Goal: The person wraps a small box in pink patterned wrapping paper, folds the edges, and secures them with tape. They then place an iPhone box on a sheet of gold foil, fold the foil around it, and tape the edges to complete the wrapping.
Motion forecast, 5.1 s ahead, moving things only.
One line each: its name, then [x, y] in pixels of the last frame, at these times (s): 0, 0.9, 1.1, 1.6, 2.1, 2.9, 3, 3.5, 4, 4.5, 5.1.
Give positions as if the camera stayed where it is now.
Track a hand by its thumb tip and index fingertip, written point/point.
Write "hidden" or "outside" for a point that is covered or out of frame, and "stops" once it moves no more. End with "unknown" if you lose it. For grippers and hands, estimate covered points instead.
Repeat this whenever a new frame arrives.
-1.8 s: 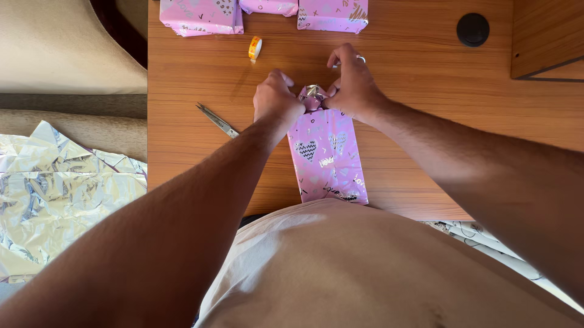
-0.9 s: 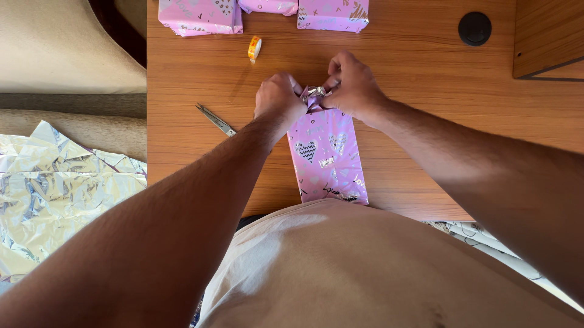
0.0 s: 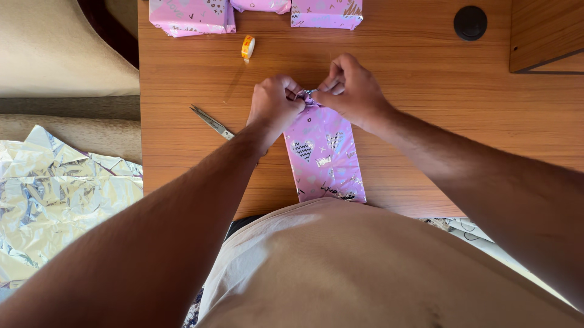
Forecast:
left hand: [300, 102]/[299, 95] [306, 123]/[302, 114] [301, 123]/[301, 122] [306, 141]/[310, 123] [312, 148]/[312, 123] [313, 163]/[313, 123] [315, 166]/[314, 125] [319, 163]/[310, 130] [322, 161]/[311, 125] [319, 155]/[309, 130] [331, 153]/[316, 100]
right hand: [316, 97]/[333, 77] [322, 111]/[329, 98] [326, 122]/[335, 116] [312, 138]/[339, 115] [378, 95]/[360, 97] [335, 138]/[344, 112] [329, 134]/[335, 106] [322, 116]/[337, 80] [318, 121]/[345, 80] [328, 155]/[349, 118] [366, 181]/[380, 176]

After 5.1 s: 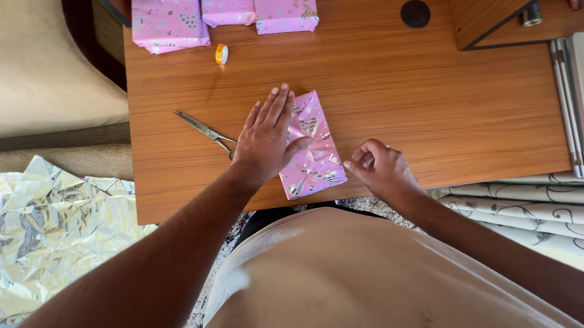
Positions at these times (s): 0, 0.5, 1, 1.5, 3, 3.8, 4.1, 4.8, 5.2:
flat box wrapped in pink patterned paper: [306, 146] [301, 142] [312, 115] [318, 88] [365, 129] [369, 139] [365, 87] [365, 147] [355, 139]
left hand: [309, 142]/[289, 95] [288, 122]/[258, 113] [249, 82]/[291, 92] [293, 92]/[331, 70] [314, 119]/[317, 113] [330, 155]/[321, 133] [352, 130]/[349, 105] [291, 70]/[304, 100] [286, 98]/[296, 99]
right hand: [345, 163]/[359, 159] [336, 140]/[343, 131] [380, 81]/[325, 107] [418, 57]/[405, 82] [424, 115]/[392, 113] [416, 91]/[381, 84] outside/[380, 29] [381, 126]/[355, 114] [539, 25]/[380, 109]

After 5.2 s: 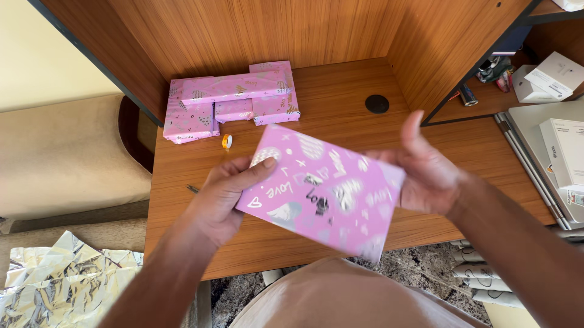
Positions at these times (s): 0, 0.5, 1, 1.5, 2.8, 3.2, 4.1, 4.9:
flat box wrapped in pink patterned paper: [321, 192] [324, 189] [344, 188] [347, 203] [339, 183] [315, 173] [314, 171] [283, 191]
left hand: [269, 165]/[280, 166] [268, 188]/[277, 178] [268, 207]/[259, 184] [262, 204]/[261, 188] [326, 183]/[329, 185] [303, 165]/[310, 172] [316, 154]/[297, 155] [226, 173]/[277, 151]
right hand: [415, 114]/[339, 170] [365, 193]/[357, 178] [386, 211]/[381, 192] [396, 212]/[381, 183] [358, 150]/[353, 104] [341, 182]/[332, 182] [311, 200]/[325, 174] [331, 159]/[323, 169]

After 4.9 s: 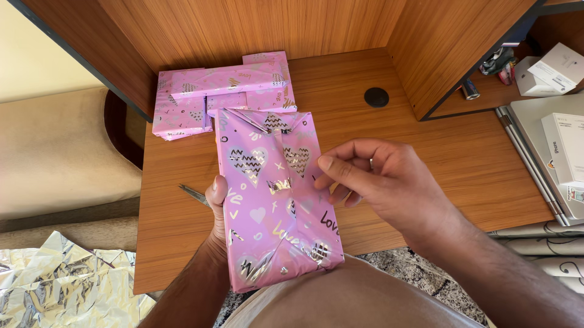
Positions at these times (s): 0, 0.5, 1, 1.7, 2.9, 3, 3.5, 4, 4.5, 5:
flat box wrapped in pink patterned paper: [278, 196] [291, 189] [317, 170] [338, 184] [344, 193] [347, 194] [361, 149] [352, 170] [321, 177] [311, 176]
left hand: [218, 180]/[272, 152] [269, 174]/[308, 168] [274, 150]/[278, 163] [275, 153]/[283, 159] [305, 167]/[300, 158] [313, 175]/[307, 164] [312, 172]/[318, 155] [283, 179]/[293, 167] [276, 187]/[284, 175] [292, 191]/[289, 175]
right hand: [328, 164]/[320, 174] [324, 171]/[309, 179] [340, 179]/[332, 170] [363, 169]/[346, 172] [359, 151]/[331, 183] [361, 154]/[335, 178] [396, 140]/[374, 130] [376, 192]/[374, 152] [350, 203]/[354, 163] [351, 161]/[341, 155]

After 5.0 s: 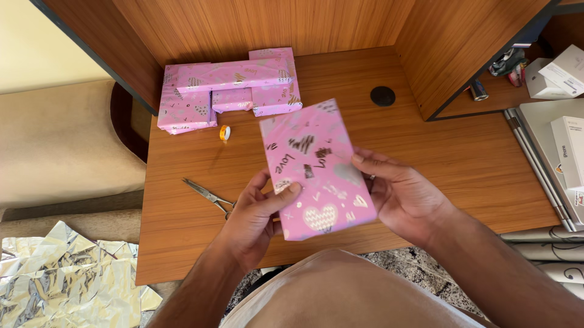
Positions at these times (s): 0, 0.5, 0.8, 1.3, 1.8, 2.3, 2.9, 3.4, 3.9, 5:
flat box wrapped in pink patterned paper: [316, 171] [309, 152] [347, 143] [334, 101] [322, 82] [325, 87] stops
white iPhone box: [570, 151] [570, 151] [570, 151] [570, 151] [570, 151] [570, 151] [570, 151] [570, 151] [561, 144] [316, 199]
left hand: [296, 186]/[293, 170] [293, 163]/[292, 155] [282, 151]/[284, 152] [261, 153]/[266, 156] [272, 151]/[278, 158] [280, 149]/[284, 156] [291, 184]/[294, 188] [288, 198]/[291, 199] [292, 214]/[294, 212] [304, 215]/[302, 203]
right hand: [357, 157]/[346, 151] [345, 181]/[336, 178] [368, 165]/[364, 168] [353, 119]/[353, 121] [349, 97]/[347, 103] [362, 117]/[356, 122] [397, 230]/[394, 220] [522, 202]/[535, 205] [521, 182]/[538, 186] [326, 220]/[328, 210]

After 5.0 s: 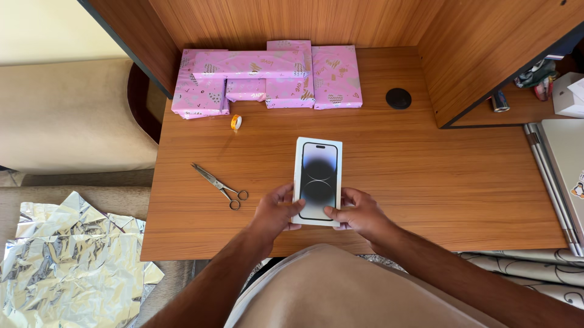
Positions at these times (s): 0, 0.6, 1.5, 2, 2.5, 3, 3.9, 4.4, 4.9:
white iPhone box: [317, 181] [320, 190] [329, 178] [348, 183] [333, 177] [339, 174] [313, 176] [308, 177] [304, 180]
left hand: [304, 201]/[303, 189] [309, 218]/[311, 208] [268, 205]/[281, 184] [203, 172]/[273, 176] [211, 165]/[264, 161] [250, 194]/[265, 150] [239, 166]/[192, 186] [236, 156]/[190, 171] [235, 178]/[208, 123]
right hand: [325, 208]/[328, 199] [330, 213]/[333, 206] [393, 151]/[368, 142] [421, 159]/[401, 162] [430, 155]/[387, 151] [422, 191]/[429, 150] [398, 221]/[426, 214] [399, 240]/[423, 237] [403, 242]/[421, 255]

